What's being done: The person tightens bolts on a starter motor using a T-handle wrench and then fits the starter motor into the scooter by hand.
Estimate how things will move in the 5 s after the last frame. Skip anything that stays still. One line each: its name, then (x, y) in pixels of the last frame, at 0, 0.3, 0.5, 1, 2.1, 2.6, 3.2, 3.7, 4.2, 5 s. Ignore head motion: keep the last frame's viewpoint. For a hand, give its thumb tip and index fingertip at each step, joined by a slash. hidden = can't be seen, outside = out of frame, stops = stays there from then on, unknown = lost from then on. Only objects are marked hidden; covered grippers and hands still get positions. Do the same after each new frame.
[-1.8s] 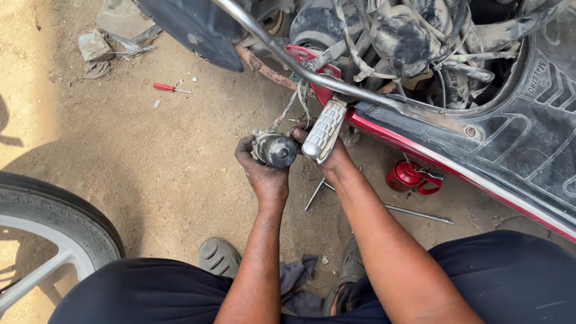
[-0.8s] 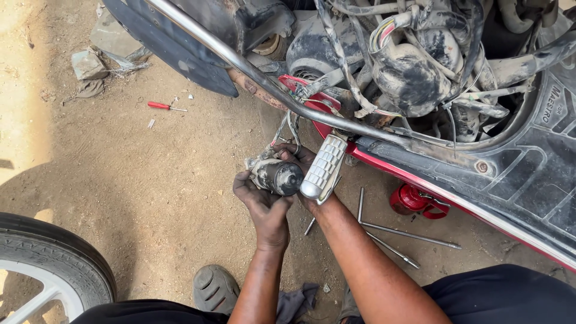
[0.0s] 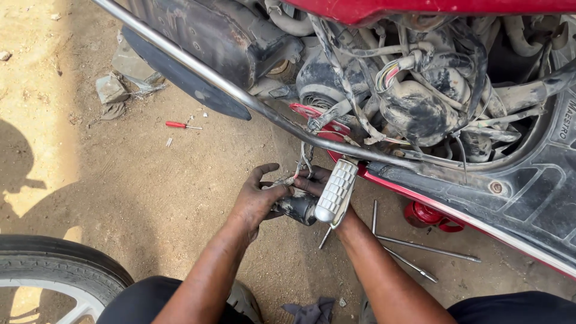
black cylindrical starter motor: (295, 206) (292, 201) (294, 198) (296, 192) (294, 181) (289, 180) (291, 179) (291, 180) stops
left hand: (290, 191)/(277, 169) (273, 168)/(294, 171) (285, 166)/(297, 172) (291, 156)/(303, 164) (287, 144)/(293, 148) (283, 142)/(291, 145) (283, 138)/(295, 144) (281, 139)/(294, 148) (283, 140)/(295, 146) (286, 142)/(294, 144)
right hand: (297, 180)/(297, 177) (297, 182)/(302, 181) (299, 177)/(296, 171) (305, 174)/(302, 165) (304, 175)/(296, 161) (299, 166)/(286, 159) (306, 165)/(288, 155) (308, 163)/(293, 157) (312, 164)/(301, 159) (306, 167)/(295, 160)

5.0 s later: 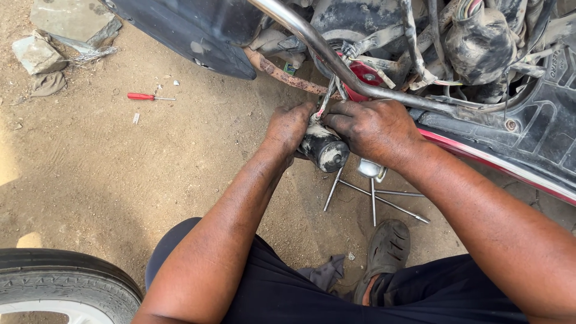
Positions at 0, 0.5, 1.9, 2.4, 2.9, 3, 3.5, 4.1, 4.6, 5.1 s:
black cylindrical starter motor: (325, 148) (324, 149) (325, 152) (325, 151) (322, 164) (320, 167) (313, 164) (322, 166) (318, 168) (315, 163)
left hand: (311, 105)/(312, 109) (310, 105)/(314, 110) (311, 107)/(315, 118) (310, 108)/(316, 119) (314, 123)/(326, 134) (315, 131)/(322, 141) (308, 132)/(318, 135) (308, 120)/(316, 129) (306, 127)/(307, 134) (304, 128)/(306, 133)
right hand: (343, 130)/(330, 123) (346, 129)/(330, 124) (346, 128)/(328, 124) (345, 128)/(329, 127) (520, 176)/(522, 158) (497, 200)/(498, 192) (479, 246)/(471, 252) (488, 212)/(488, 210) (323, 172)/(320, 172) (315, 200)/(311, 194)

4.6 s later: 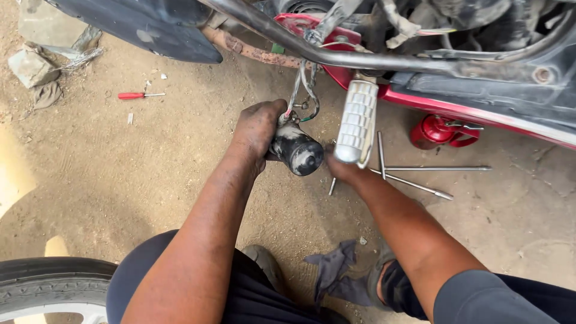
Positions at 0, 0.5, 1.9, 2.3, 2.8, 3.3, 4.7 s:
black cylindrical starter motor: (297, 150) (296, 147) (313, 106) stops
small metal bolt: hidden hidden hidden (398, 190) (395, 159) (396, 169) (392, 190)
left hand: (283, 105)/(289, 112) (284, 107)/(290, 112) (339, 159)/(342, 138) (386, 192)/(384, 171) (379, 166)/(378, 150) (378, 168)/(382, 151) (327, 151)/(301, 118)
right hand: (326, 151)/(324, 153) (320, 183)/(315, 177) (435, 173)/(424, 162) (414, 186)/(397, 172) (412, 170)/(414, 153) (413, 193)/(417, 171) (400, 211)/(399, 191)

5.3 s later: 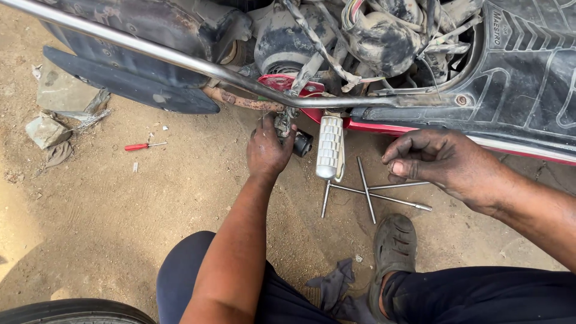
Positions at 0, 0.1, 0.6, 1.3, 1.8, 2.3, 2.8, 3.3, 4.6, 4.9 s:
black cylindrical starter motor: (295, 140) (295, 151) (293, 172) (301, 168) (302, 164) (304, 163) (302, 162) (300, 163) stops
small metal bolt: (387, 164) (387, 164) (331, 210) (310, 194) (305, 194) (310, 189) (311, 190) (308, 191) stops
left hand: (295, 128)/(274, 115) (290, 134)/(276, 123) (287, 146)/(299, 160) (289, 147)/(305, 151) (290, 146)/(303, 147) (290, 142)/(303, 145) (289, 140)/(302, 148) (287, 140)/(301, 152) stops
right hand: (395, 169)/(389, 160) (396, 167)/(389, 160) (345, 216)/(336, 201) (316, 197)/(317, 187) (309, 200)/(314, 190) (308, 196)/(322, 188) (306, 199)/(320, 188) (300, 200)/(316, 189) (297, 202)/(317, 193) (298, 201)/(317, 194)

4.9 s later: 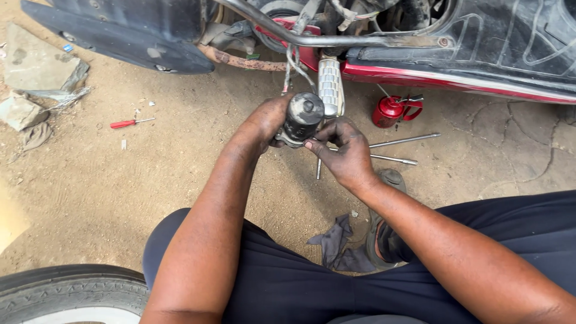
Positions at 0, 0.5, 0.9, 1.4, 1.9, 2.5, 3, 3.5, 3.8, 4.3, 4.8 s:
black cylindrical starter motor: (301, 118) (304, 119) (305, 120) (304, 121) (301, 121) (283, 137) (283, 128) (301, 119) (295, 129) (299, 132) (301, 125)
steel T-handle wrench: (393, 142) (393, 142) (393, 142) (393, 142) (393, 142) (392, 146) (386, 145) (482, 19) (441, 35) (407, 75) (411, 46)
left hand: (292, 91)/(303, 109) (294, 94)/(305, 110) (295, 97)/(304, 106) (295, 97)/(305, 110) (291, 95)/(303, 112) (283, 109)/(279, 121) (272, 92)/(286, 120) (271, 99)/(291, 109) (265, 105)/(283, 114) (271, 108)/(288, 111) (273, 105)/(289, 107)
right hand: (305, 147)/(322, 140) (304, 150)/(324, 138) (307, 148)/(325, 142) (305, 150)/(321, 142) (307, 153)/(324, 151) (367, 158)/(362, 150) (378, 151)/(372, 147) (551, 17)/(539, 9) (493, 24)/(497, 16) (456, 66)/(453, 47) (457, 23)/(468, 14)

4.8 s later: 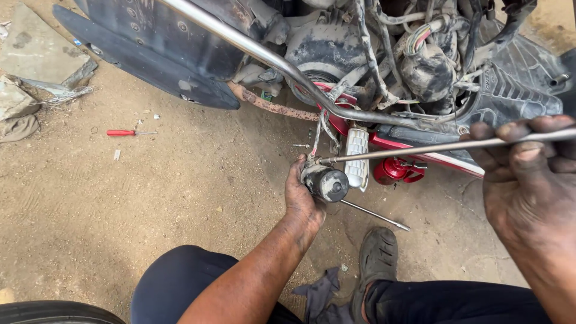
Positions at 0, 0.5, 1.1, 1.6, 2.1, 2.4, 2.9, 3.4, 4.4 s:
black cylindrical starter motor: (324, 181) (322, 177) (319, 173) (309, 169) stops
steel T-handle wrench: (459, 146) (438, 174) (429, 161) (421, 156) (422, 158) (416, 160) (424, 154) stops
left hand: (300, 157)/(315, 159) (295, 154)/(305, 154) (295, 153)/(297, 153) (286, 148)/(290, 145) stops
right hand: (521, 151)/(533, 147) (455, 170)/(458, 160) (443, 166)/(461, 156) (429, 156)/(442, 148) (419, 154)/(433, 147) (411, 158)/(422, 150) (422, 152)/(432, 145) (420, 153)/(441, 142) (426, 161)/(440, 144)

